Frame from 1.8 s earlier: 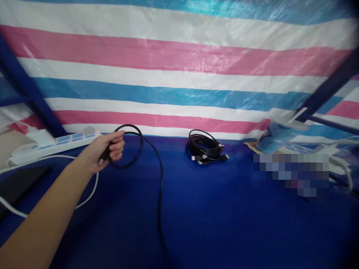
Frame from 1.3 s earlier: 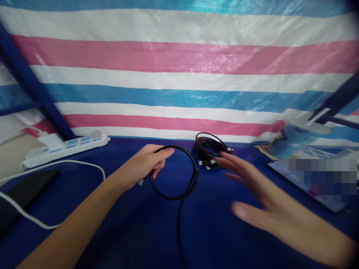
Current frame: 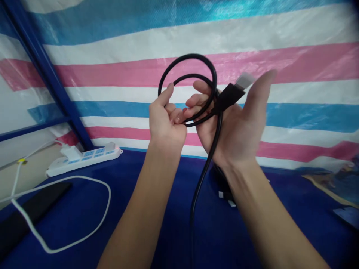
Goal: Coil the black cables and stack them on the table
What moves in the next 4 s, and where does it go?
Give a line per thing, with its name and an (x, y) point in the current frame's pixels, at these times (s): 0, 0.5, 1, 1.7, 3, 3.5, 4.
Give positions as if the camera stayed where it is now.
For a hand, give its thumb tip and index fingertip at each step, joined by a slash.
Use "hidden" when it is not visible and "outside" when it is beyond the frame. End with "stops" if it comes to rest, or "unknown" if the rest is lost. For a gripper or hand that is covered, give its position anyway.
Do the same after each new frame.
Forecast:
black HDMI cable: (188, 90) (225, 144) (222, 136) (220, 140) (201, 113) (212, 124) (212, 117)
left hand: (170, 88)/(166, 104) (214, 145)/(233, 118) (242, 107)/(244, 100) (214, 136)/(217, 136) (187, 109)/(180, 106) (207, 122)/(203, 119) (202, 111)/(195, 107)
right hand: (261, 63)/(202, 85) (223, 148)/(217, 129) (215, 129)/(210, 123) (220, 124)/(210, 107) (231, 92)/(211, 98) (211, 117)/(214, 115) (220, 110)/(216, 110)

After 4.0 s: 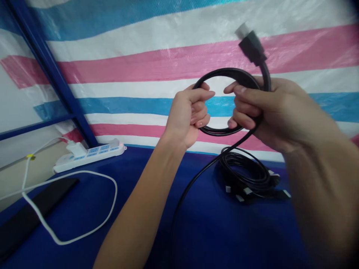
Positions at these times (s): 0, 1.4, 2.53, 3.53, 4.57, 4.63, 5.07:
black HDMI cable: (225, 102) (230, 130) (220, 135) (219, 104) (219, 119) (220, 118) (215, 122)
left hand: (214, 96)/(207, 91) (245, 124)/(224, 135) (221, 119)/(204, 124) (207, 91)/(189, 105) (225, 73)/(202, 106) (226, 71)/(202, 106) (212, 77)/(198, 97)
right hand: (233, 95)/(230, 94) (226, 116)/(216, 106) unknown

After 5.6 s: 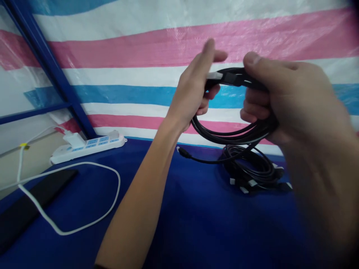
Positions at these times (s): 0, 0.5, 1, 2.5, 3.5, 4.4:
black HDMI cable: (234, 106) (236, 79) (256, 114) (278, 45) (282, 155) (259, 163)
left hand: (217, 37)/(234, 64) (233, 66)/(228, 57) (258, 113)/(275, 94) (222, 64)/(197, 80) (265, 139)/(259, 144) (244, 142)/(235, 138)
right hand: (244, 57)/(257, 81) (243, 71)/(247, 75) (251, 102)/(251, 100) outside/(313, 26) (283, 147)/(280, 137) (281, 148)/(275, 145)

